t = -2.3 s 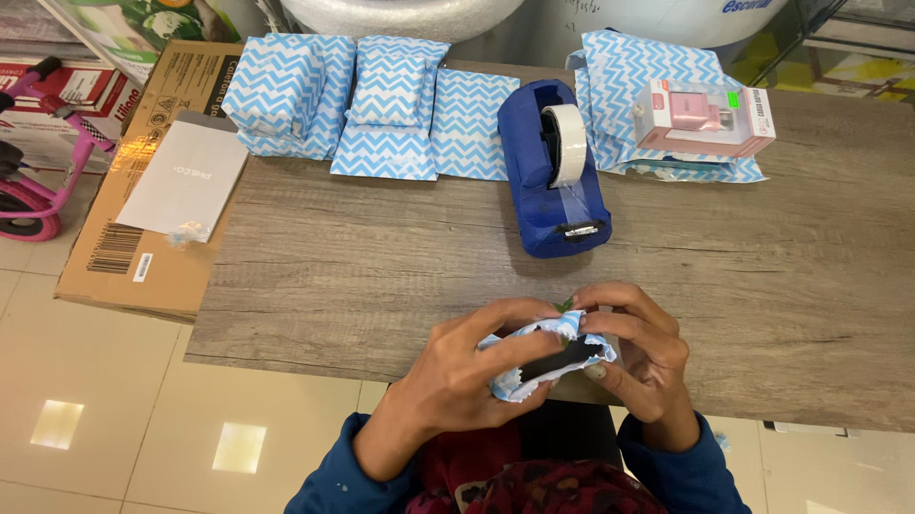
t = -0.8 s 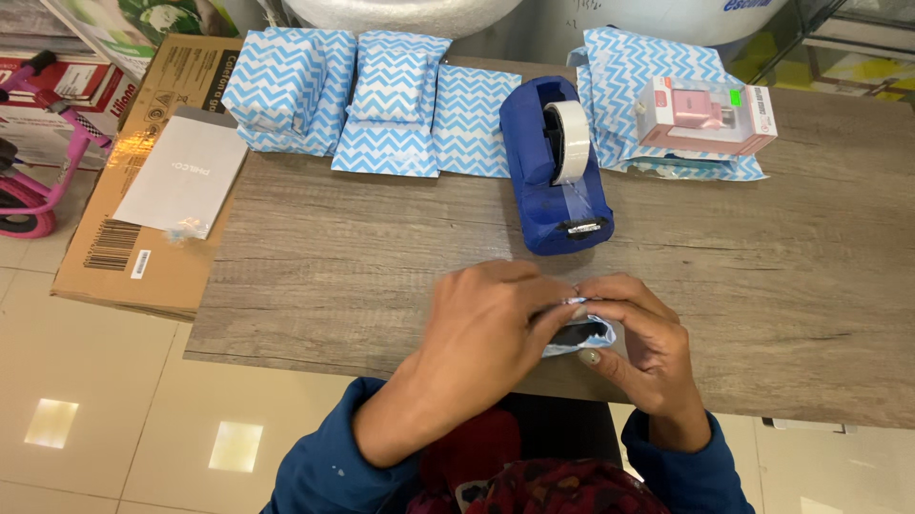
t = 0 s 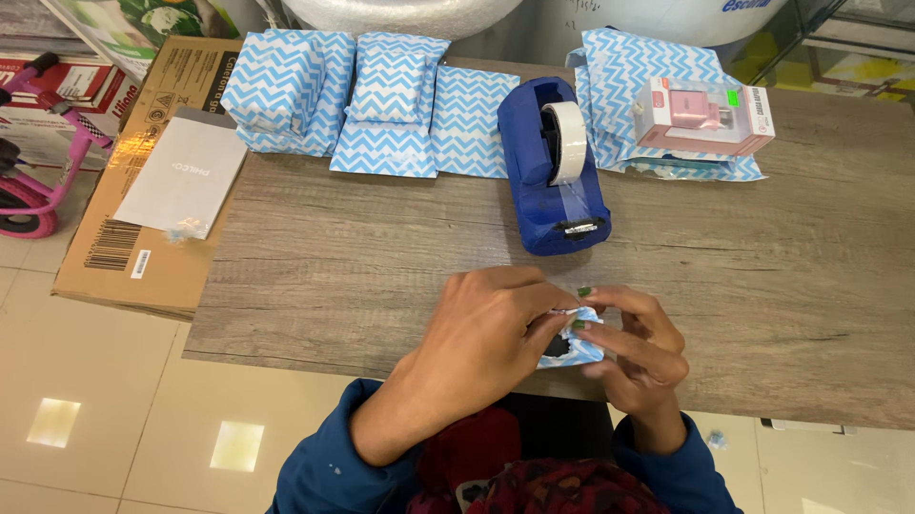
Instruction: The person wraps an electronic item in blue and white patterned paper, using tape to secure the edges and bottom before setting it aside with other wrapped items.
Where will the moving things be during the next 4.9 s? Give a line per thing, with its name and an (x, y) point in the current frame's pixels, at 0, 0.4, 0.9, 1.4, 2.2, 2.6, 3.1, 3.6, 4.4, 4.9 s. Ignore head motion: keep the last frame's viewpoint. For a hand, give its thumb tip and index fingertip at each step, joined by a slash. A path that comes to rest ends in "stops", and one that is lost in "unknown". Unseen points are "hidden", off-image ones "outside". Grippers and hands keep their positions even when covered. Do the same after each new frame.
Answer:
black box in blue and white chevron paper: (563, 340) (555, 334) (547, 335) (545, 334) (546, 323) (544, 319) (552, 321) (546, 321) (537, 327) (532, 325)
left hand: (566, 314)/(575, 308) (574, 321)/(578, 307) (540, 361)/(523, 339) (531, 349)/(540, 350) (523, 322)/(524, 305) (526, 345)/(498, 327) (514, 335)/(520, 330) (507, 334)/(515, 327) (521, 334)/(508, 321) (513, 316)/(547, 342)
right hand: (591, 362)/(583, 330) (578, 366)/(576, 345) (584, 352)/(574, 329) (582, 355)/(572, 338) (576, 313)/(624, 285) (576, 313)/(592, 307) (574, 344)/(586, 317) (581, 337)/(601, 325) (586, 323)/(603, 342) (582, 321)/(609, 325)

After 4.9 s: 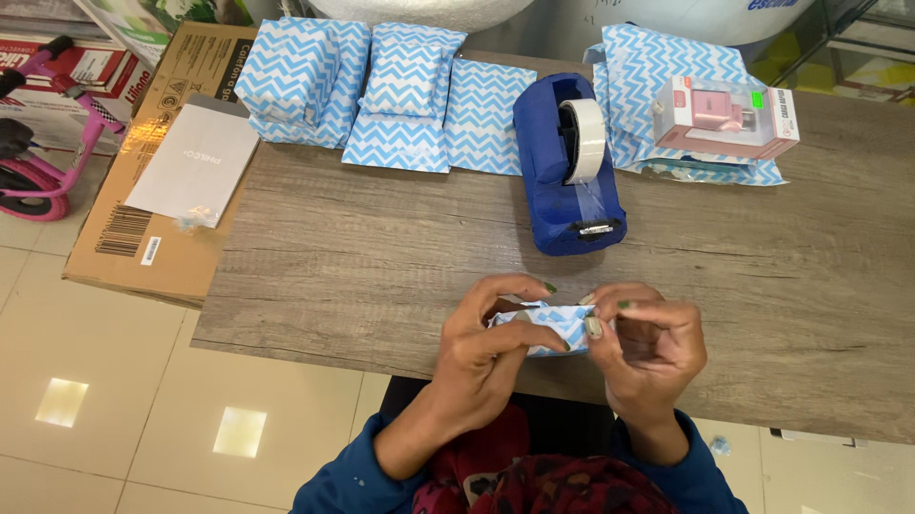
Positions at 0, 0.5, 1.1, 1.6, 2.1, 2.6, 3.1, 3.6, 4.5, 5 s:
black box in blue and white chevron paper: (545, 328) (560, 330) (512, 287) (504, 256) (503, 255) (509, 294) (552, 382) (594, 423) (603, 447) (604, 444)
left hand: (525, 319)/(560, 346) (564, 365)/(569, 341) (519, 307)/(533, 292) (552, 300)/(578, 294) (542, 296)/(573, 292) (511, 333)/(550, 327) (536, 421)/(566, 408) (571, 442)/(602, 435) (573, 478)/(620, 488) (582, 470)/(627, 494)
right hand: (597, 325)/(624, 331) (592, 318)/(639, 275) (670, 235)/(659, 228) (620, 205)/(604, 214) (621, 243)/(602, 253) (595, 241)/(595, 270) (594, 239)/(592, 259) (624, 295)/(618, 316) (614, 330)/(608, 304) (611, 316)/(598, 314)

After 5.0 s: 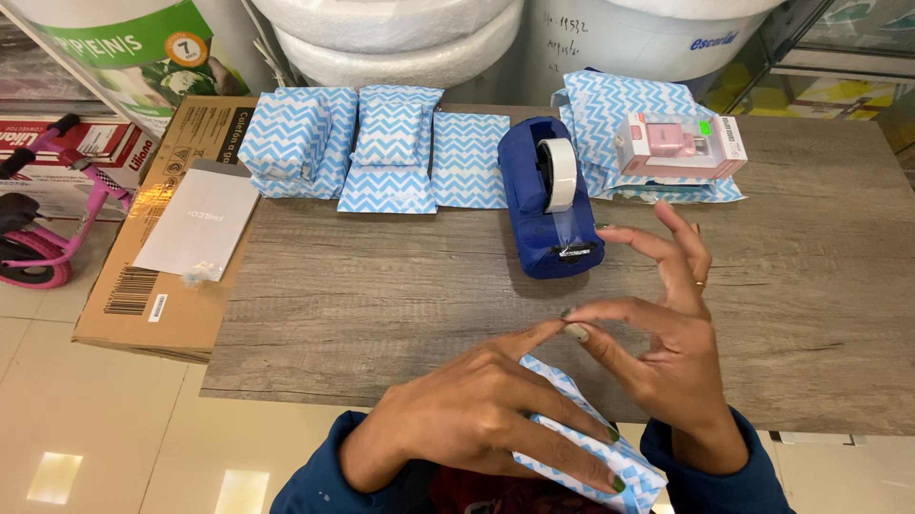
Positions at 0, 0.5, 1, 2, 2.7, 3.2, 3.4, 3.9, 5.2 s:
black box in blue and white chevron paper: (583, 440) (561, 339) (561, 320) (555, 311) (549, 315) (518, 314) (498, 298) (529, 328) (546, 351)
left hand: (565, 466)/(607, 484) (557, 372)/(585, 364) (553, 363)/(551, 362) (548, 370)/(550, 358) (540, 379)/(544, 372) (534, 341)/(497, 314) (463, 284)/(429, 253) (485, 276)/(494, 278) (525, 362)/(488, 325)
right hand: (577, 322)/(567, 323) (695, 354)/(699, 349) (607, 338)/(608, 343) (592, 340)/(630, 338) (590, 336)/(618, 304) (655, 310)/(616, 282) (614, 346)/(585, 288) (572, 381)/(559, 319) (566, 351)/(546, 344)

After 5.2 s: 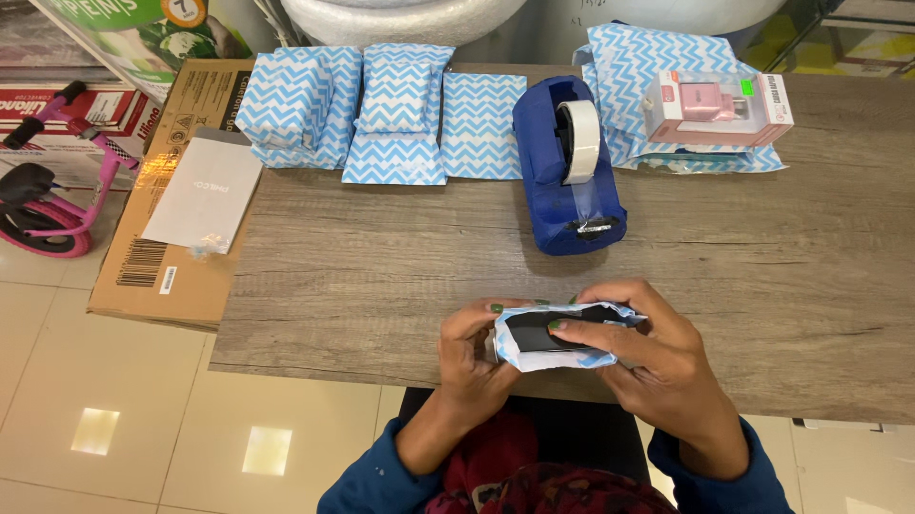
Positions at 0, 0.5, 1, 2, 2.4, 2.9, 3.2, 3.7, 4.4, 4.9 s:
black box in blue and white chevron paper: (560, 337) (554, 323) (551, 314) (549, 322) (553, 323) stops
left hand: (537, 347)/(498, 309) (541, 333)/(493, 297) (541, 333)/(483, 307) (524, 329)/(515, 328) (530, 330)/(506, 315) (542, 340)/(527, 319) (544, 331)/(540, 312) (547, 326)/(541, 331) (545, 314)/(518, 324) (543, 314)/(563, 303)
right hand: (581, 338)/(560, 331) (575, 333)/(568, 304) (597, 324)/(614, 304) (607, 315)/(605, 315) (614, 311)/(618, 319) (582, 350)/(601, 305) (566, 333)/(581, 311) (581, 322)/(580, 322) (571, 298)/(610, 310) (577, 301)/(596, 301)

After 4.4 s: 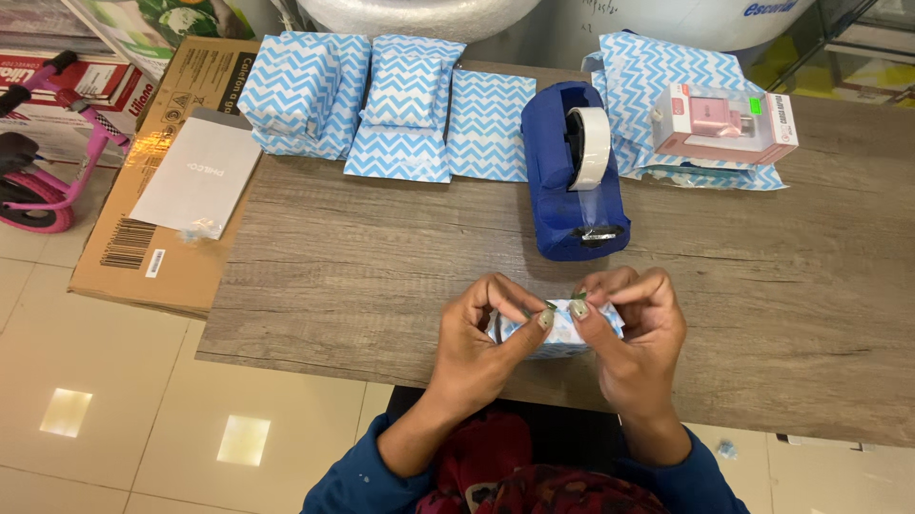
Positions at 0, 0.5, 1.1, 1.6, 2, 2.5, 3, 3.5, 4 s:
black box in blue and white chevron paper: (559, 327) (561, 331) (569, 331) (559, 327) (565, 329) (551, 311) (558, 321) (521, 320) (529, 320)
left hand: (550, 318)/(522, 326) (548, 318)/(570, 308) (554, 317)/(583, 328) (573, 351)/(580, 321) (569, 356)/(595, 319) (561, 301)/(581, 255) (577, 302)/(594, 263) (538, 299)/(557, 258) (544, 303)/(564, 258)
right hand: (575, 302)/(614, 317) (581, 306)/(600, 306) (629, 310)/(624, 346) (620, 301)/(631, 346) (626, 296)/(640, 341) (617, 190)/(587, 211) (666, 196)/(604, 230) (600, 238)/(587, 257) (587, 240)/(584, 257)

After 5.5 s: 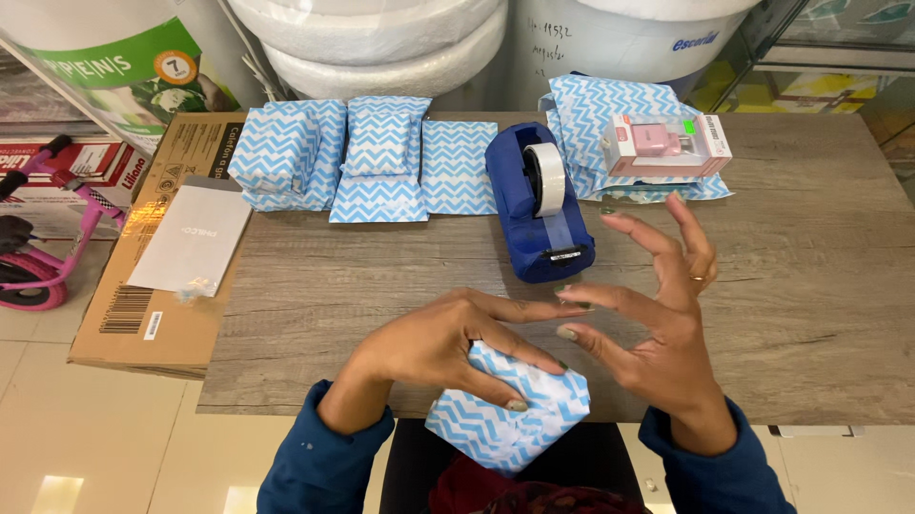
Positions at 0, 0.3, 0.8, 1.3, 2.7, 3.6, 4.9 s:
black box in blue and white chevron paper: (508, 408) (505, 407) (503, 404) (526, 394) (531, 322) (522, 318) (497, 305)
left hand: (519, 407)/(561, 363) (521, 413)/(565, 374) (526, 400)/(562, 366) (537, 413)/(576, 382) (531, 341)/(532, 331) (536, 325)/(508, 323) (492, 304)/(494, 286)
right hand: (570, 319)/(567, 295) (571, 311)/(571, 307) (630, 321)/(632, 316) (602, 309)/(599, 318) (578, 335)/(589, 341) (581, 340)/(595, 346) (540, 283)/(547, 292)

